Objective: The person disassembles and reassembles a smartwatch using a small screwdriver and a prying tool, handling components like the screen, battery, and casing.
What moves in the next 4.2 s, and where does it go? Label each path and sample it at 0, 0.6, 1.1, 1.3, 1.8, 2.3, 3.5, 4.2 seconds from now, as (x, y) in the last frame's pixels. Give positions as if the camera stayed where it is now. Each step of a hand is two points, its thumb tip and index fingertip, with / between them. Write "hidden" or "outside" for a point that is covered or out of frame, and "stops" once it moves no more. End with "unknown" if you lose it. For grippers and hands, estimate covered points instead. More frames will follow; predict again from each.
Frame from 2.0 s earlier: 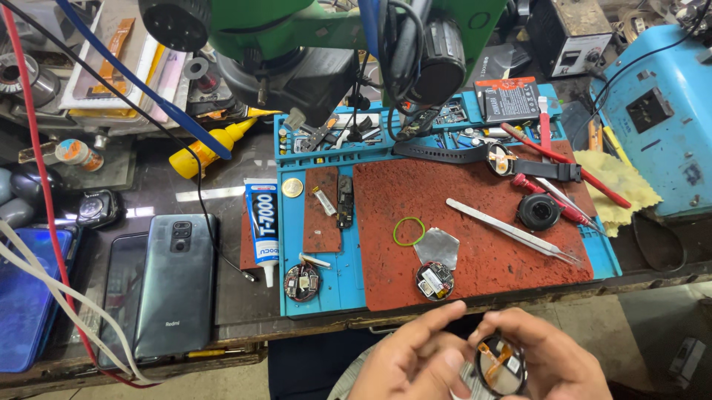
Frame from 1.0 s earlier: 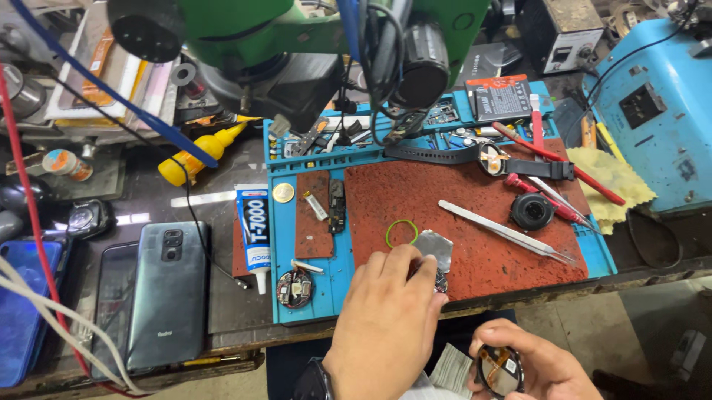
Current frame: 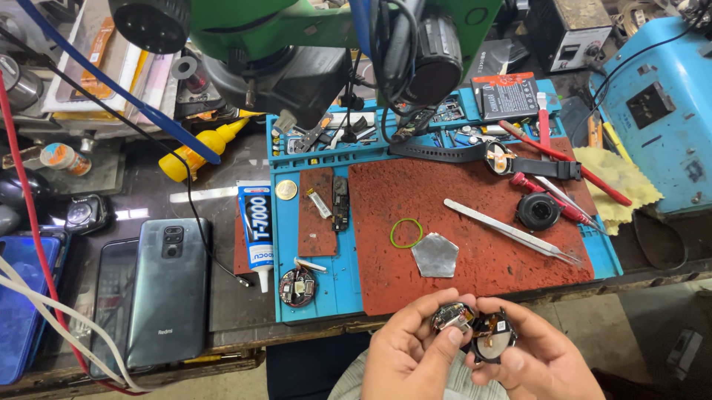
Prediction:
round smartwatch screen with flex cable: (494, 336) (495, 341) (492, 347) (490, 353) (497, 351) (493, 362) (485, 356) (481, 355)
round smartwatch body with circuit board: (453, 319) (454, 323) (441, 321) (442, 320) (460, 330) (458, 333) (459, 335) (462, 338)
left hand: (456, 328)/(454, 292) (458, 333)/(455, 297) (439, 328)/(435, 302) (444, 333)/(439, 295) (483, 365)/(462, 301) (469, 355)/(457, 303) (465, 350)/(465, 308) (460, 348)/(465, 312)
right hand: (507, 352)/(484, 306) (484, 362)/(491, 306) (485, 371)/(486, 309) (501, 369)/(481, 312) (505, 369)/(484, 314) (490, 386)/(498, 327) (480, 377)/(491, 326) (475, 378)/(487, 325)

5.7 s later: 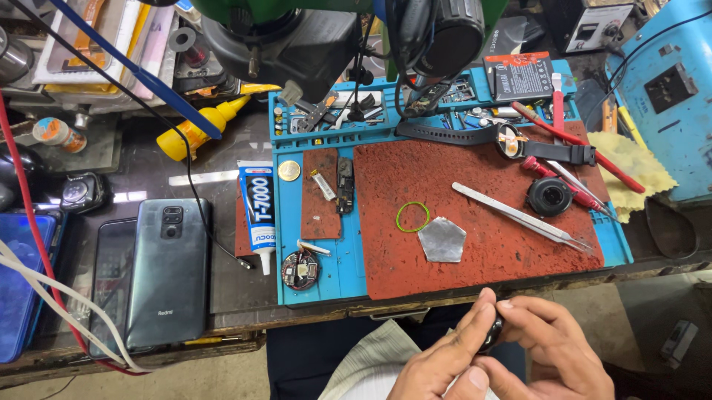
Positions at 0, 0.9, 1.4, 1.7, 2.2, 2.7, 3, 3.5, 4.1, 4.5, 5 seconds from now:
round smartwatch screen with flex cable: (493, 331) (500, 359) (484, 369) (488, 376) (492, 376) (499, 385) (504, 387) (496, 387) (481, 360) (489, 390) (495, 373)
round smartwatch body with circuit board: (485, 332) (491, 359) (479, 369) (483, 376) (486, 376) (491, 385) (491, 384) (491, 387) (477, 361) (487, 393) (494, 375)
left hand: (476, 365)/(488, 309) outside/(488, 325) outside/(483, 330) outside/(483, 336) outside/(483, 337) outside/(490, 346) outside/(493, 345) outside/(488, 351) (469, 395)/(473, 346) (476, 398)/(482, 379) (463, 388)/(477, 363)
right hand: (480, 360)/(507, 306) (527, 360)/(512, 314) (505, 378)/(488, 341) (519, 386)/(497, 348) outside/(500, 368) outside/(509, 374) outside/(518, 376) outside/(508, 378) (500, 398)/(489, 369) outside/(501, 373) (511, 385)/(515, 344)

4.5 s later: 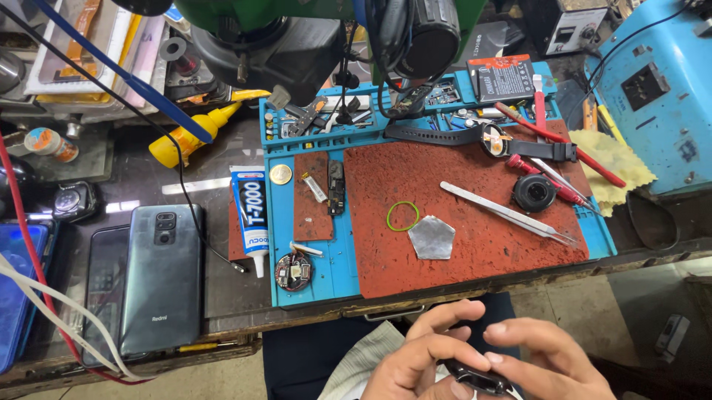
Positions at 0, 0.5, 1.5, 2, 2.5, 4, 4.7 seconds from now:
round smartwatch screen with flex cable: (481, 378) (486, 361) (481, 354) (480, 355) (478, 356) (467, 357) (473, 336)
round smartwatch body with circuit board: (478, 381) (485, 364) (476, 354) (476, 355) (474, 356) (465, 359) (467, 336)
left hand: (467, 385)/(473, 366) (454, 376)/(467, 351) (459, 378)/(467, 327) (458, 379)/(470, 330) (459, 382)/(472, 331) (452, 361)/(467, 342) (459, 361)/(462, 316)
right hand: (507, 398)/(492, 361) (503, 373)/(504, 333) (487, 382)/(492, 338) (495, 383)/(493, 340) (502, 397)/(492, 355) (473, 367)/(493, 343) (476, 364)/(485, 324)

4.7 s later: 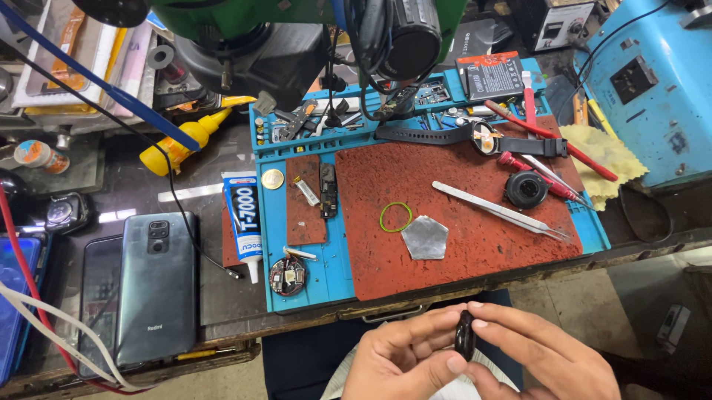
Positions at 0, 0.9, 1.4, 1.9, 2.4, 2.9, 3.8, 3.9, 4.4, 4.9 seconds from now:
round smartwatch screen with flex cable: (467, 336) (469, 354) (455, 344) (464, 351) (470, 355) (473, 358) (476, 370) (473, 368) stops
round smartwatch body with circuit board: (462, 336) (463, 354) (448, 345) (456, 352) (464, 356) (467, 358) (471, 370) (467, 368) stops
left hand: (454, 361)/(456, 316) (455, 377)/(458, 331) (442, 352)/(442, 319) (446, 366)/(447, 322) (453, 376)/(456, 326) (459, 381)/(457, 329) (457, 378)/(471, 339) (455, 378)/(469, 338) (451, 373)/(462, 333) (452, 378)/(463, 337)
right hand: (471, 364)/(478, 323) (474, 380)/(476, 348) (465, 368)/(466, 341) (478, 372)/(481, 348) (480, 377)/(481, 345) (481, 378)/(475, 338) (509, 397)/(480, 354) (497, 398)/(477, 353) (501, 394)/(487, 354) outside/(490, 374)

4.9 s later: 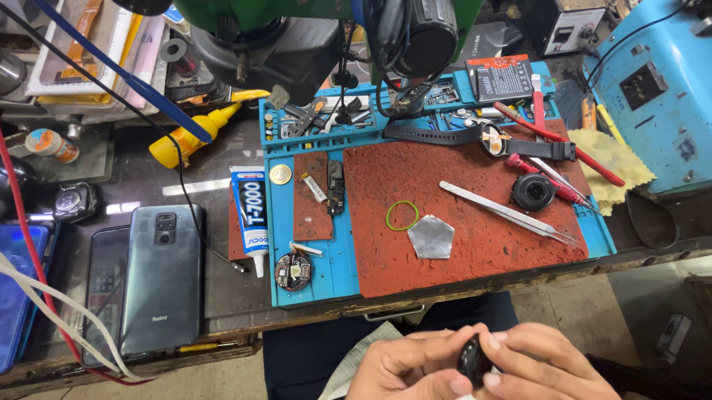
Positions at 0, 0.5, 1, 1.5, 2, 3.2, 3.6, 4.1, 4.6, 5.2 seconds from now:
round smartwatch screen with flex cable: (475, 361) (467, 357) (470, 354) (466, 347) (465, 353) (467, 355) (466, 357) (458, 341) (482, 368) (483, 368)
round smartwatch body with circuit board: (469, 361) (464, 360) (468, 355) (462, 347) (461, 353) (464, 355) (463, 357) (455, 344) (480, 371) (461, 349)
left hand: (457, 376)/(469, 335) (447, 362)/(456, 341) (458, 359)/(461, 338) (456, 368)/(445, 347) (452, 376)/(445, 344) (456, 386)/(459, 337) (456, 385)/(457, 336) (440, 349)/(452, 323) (457, 368)/(472, 348) (443, 349)/(460, 330)
right hand: outside/(495, 372) (473, 372)/(484, 338) (479, 368)/(489, 342) (480, 348)/(491, 330) (480, 383)/(478, 338) (488, 389)/(473, 356) (493, 398)/(471, 363) (462, 357)/(458, 334) (486, 386)/(492, 347) (494, 337)/(476, 330)

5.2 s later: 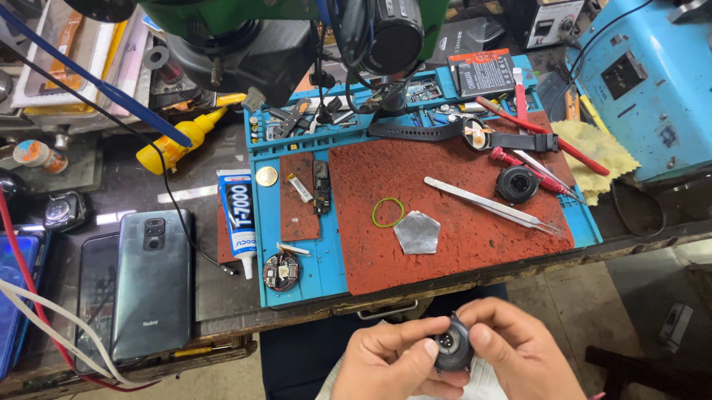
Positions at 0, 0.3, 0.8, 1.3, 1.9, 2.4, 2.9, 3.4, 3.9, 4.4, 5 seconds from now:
round smartwatch screen with flex cable: (468, 361) (468, 361) (469, 361) (466, 377) (451, 341) (439, 334) (435, 324) (404, 235) stops
round smartwatch body with circuit board: (449, 343) (448, 358) (469, 364) (466, 380) (451, 343) (439, 336) (435, 326) (404, 237) stops
left hand: (430, 344)/(447, 324) (426, 342)/(454, 337) (452, 382)/(451, 346) (456, 385)/(448, 359) (429, 344)/(432, 332) (421, 336)/(420, 309) (430, 332)/(422, 298) (400, 242)/(404, 216) (401, 243)/(400, 221) stops
right hand: (481, 329)/(464, 324) (468, 377)/(467, 350) (484, 377)/(485, 346) (478, 391)/(480, 356) (454, 366)/(478, 321) (432, 361)/(457, 307) (428, 362)/(441, 297) (401, 257)/(412, 205) (404, 265)/(412, 206) stops

